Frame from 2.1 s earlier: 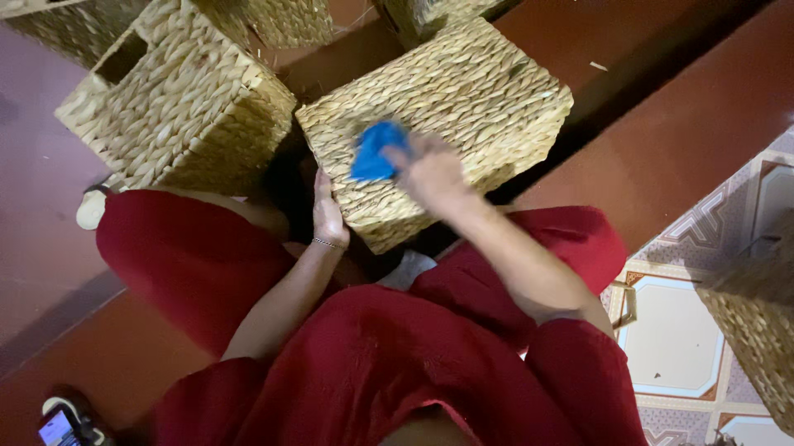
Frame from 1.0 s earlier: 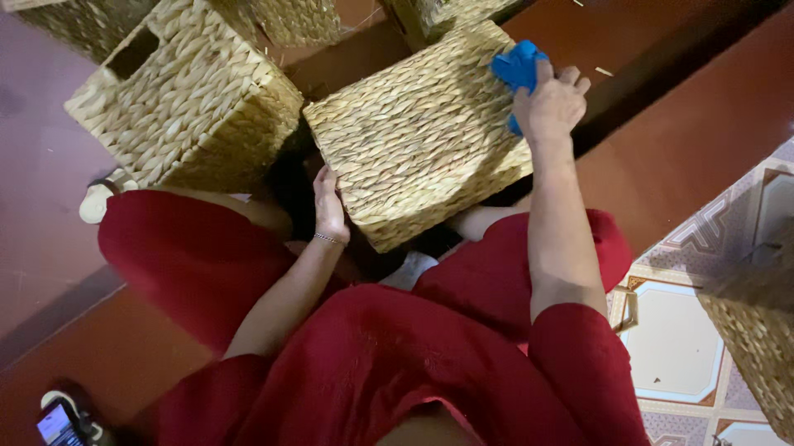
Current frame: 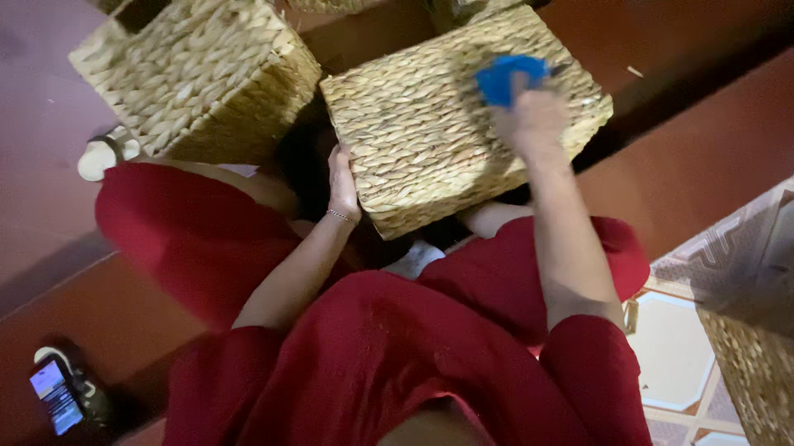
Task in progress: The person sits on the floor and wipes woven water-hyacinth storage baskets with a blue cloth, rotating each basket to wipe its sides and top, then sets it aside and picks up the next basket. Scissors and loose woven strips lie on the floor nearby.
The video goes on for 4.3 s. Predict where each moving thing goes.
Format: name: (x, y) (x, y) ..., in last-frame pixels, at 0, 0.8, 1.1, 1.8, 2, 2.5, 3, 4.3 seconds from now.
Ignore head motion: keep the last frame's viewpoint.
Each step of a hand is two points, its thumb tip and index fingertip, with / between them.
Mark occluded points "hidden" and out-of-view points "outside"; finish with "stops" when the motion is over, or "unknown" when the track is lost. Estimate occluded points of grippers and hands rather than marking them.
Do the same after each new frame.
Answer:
woven water-hyacinth basket: (459, 118) (448, 127) (445, 126) (433, 96) (427, 98) (438, 86) (454, 96) (453, 112)
blue cloth: (510, 79) (568, 72) (577, 84) (580, 99) (564, 111) (525, 65) (568, 100) (592, 133)
left hand: (344, 137)/(354, 129) (335, 124)/(352, 120) (349, 110)/(365, 103) (374, 115)/(328, 72) (397, 125)/(343, 77) (421, 93)/(367, 38) (423, 124)/(384, 49) (400, 133)/(371, 42)
right hand: (507, 107)/(518, 78) (582, 74)/(598, 41) (574, 76)/(614, 44) (571, 93)/(607, 69) (557, 103)/(590, 86) (507, 86)/(546, 47) (552, 105)/(599, 92) (588, 145)/(627, 123)

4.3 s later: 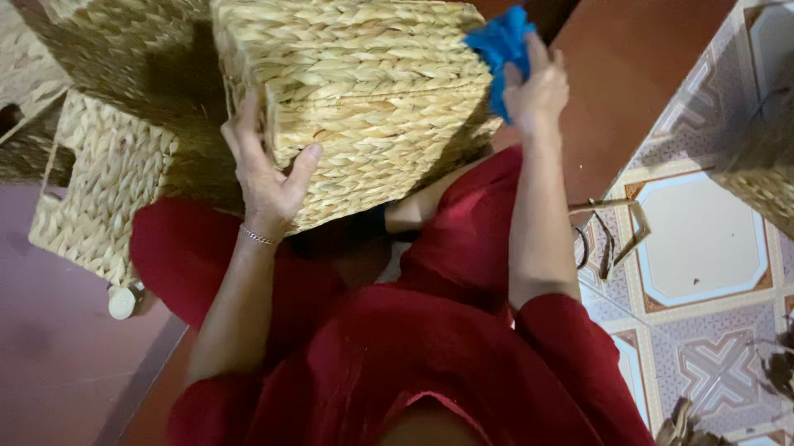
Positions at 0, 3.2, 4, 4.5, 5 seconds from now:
woven water-hyacinth basket: (360, 105) (344, 120) (356, 117) (356, 110) (358, 107)
blue cloth: (502, 52) (492, 98) stops
dark metal scissors: (579, 242) (579, 242) (587, 254) (618, 197) (498, 125)
left hand: (314, 149)/(244, 91) (420, 110)/(415, 109) (413, 106)/(411, 104) (415, 93)/(418, 84) (409, 96)/(420, 78)

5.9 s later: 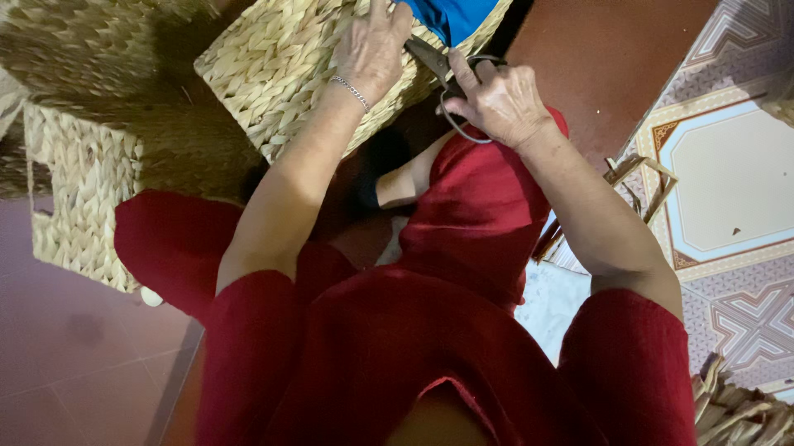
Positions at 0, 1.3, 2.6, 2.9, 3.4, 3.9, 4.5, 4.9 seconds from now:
woven water-hyacinth basket: (325, 59) (354, 54) (388, 5) (375, 18) (414, 51) (401, 67) (376, 68) (384, 39)
blue cloth: (453, 17) (453, 17) (194, 85) outside (232, 133) (404, 12) outside (280, 181)
dark metal scissors: (449, 74) (610, 92) (594, 105) stops
left hand: (386, 45)/(399, 22) (235, 62)/(239, 61) (254, 35)/(264, 29) (255, 22)/(253, 15) (298, 37)/(298, 61) (309, 46)/(308, 70) (286, 75)/(295, 103) (286, 78)/(295, 89)
right hand: (447, 110)/(454, 51) (606, 88)/(635, 71) (344, 79)/(312, 64) outside (350, 157)/(315, 137) (458, 40)/(462, 3) (493, 12)/outside (361, 180)/(337, 171)

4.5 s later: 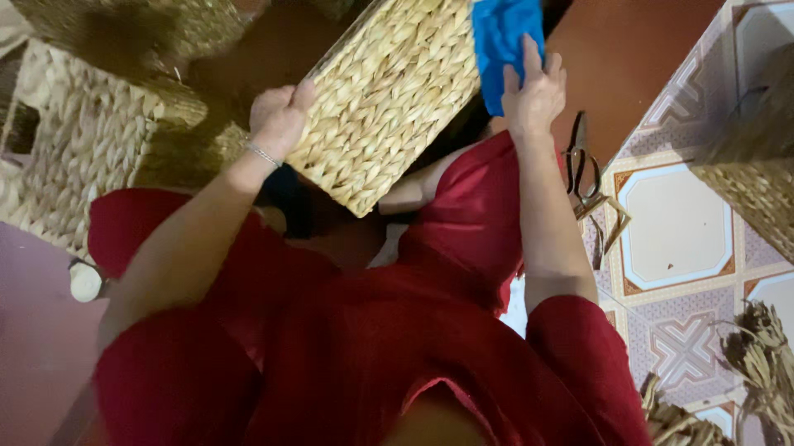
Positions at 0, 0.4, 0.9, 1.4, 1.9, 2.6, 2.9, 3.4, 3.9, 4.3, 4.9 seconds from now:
woven water-hyacinth basket: (391, 93) (403, 70) (401, 93) (404, 97) (412, 84) (404, 96) (398, 103) (397, 100) (389, 101) (387, 99) (369, 114)
blue cloth: (506, 45) (333, 169) (466, 35) (416, 68) (341, 167) (372, 105) (377, 114) (381, 103) (493, 56) (356, 161) (417, 77)
left hand: (311, 82)/(309, 109) (311, 84)/(313, 96) (309, 82)/(316, 110) (301, 84)/(319, 115) (277, 73)/(319, 91) (311, 89)/(301, 112) (312, 90)/(309, 103) (311, 86)/(299, 118) (303, 82)/(299, 107) (299, 83)/(297, 100) (296, 80)/(290, 102)
right hand: (502, 68)/(518, 36) (375, 187)/(357, 174) (459, 60)/(473, 25) (454, 91)/(438, 74) (387, 192)/(364, 170) (399, 157)/(392, 124) (424, 136)/(401, 112) (411, 138)/(401, 114) (496, 52)/(507, 20) (390, 194)/(375, 161) (423, 101)/(432, 72)

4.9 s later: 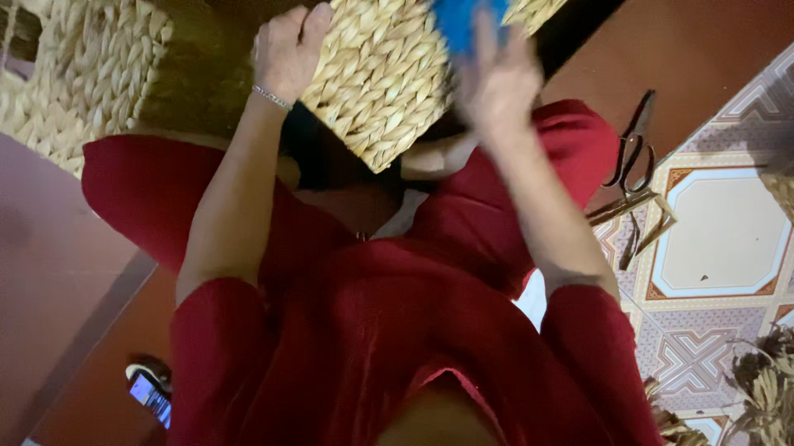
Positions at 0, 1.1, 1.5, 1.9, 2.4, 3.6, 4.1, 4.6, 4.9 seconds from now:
woven water-hyacinth basket: (403, 59) (436, 29) (449, 17) outside (476, 17) (404, 38) (412, 14) (398, 19) (411, 15)
blue cloth: (466, 21) outside outside outside outside outside (333, 107) outside (334, 97)
right hand: (469, 52)/(485, 17) outside outside (711, 3)/outside (524, 43)/outside outside (412, 115)/(371, 90) (430, 34)/outside (409, 114)/(374, 88)

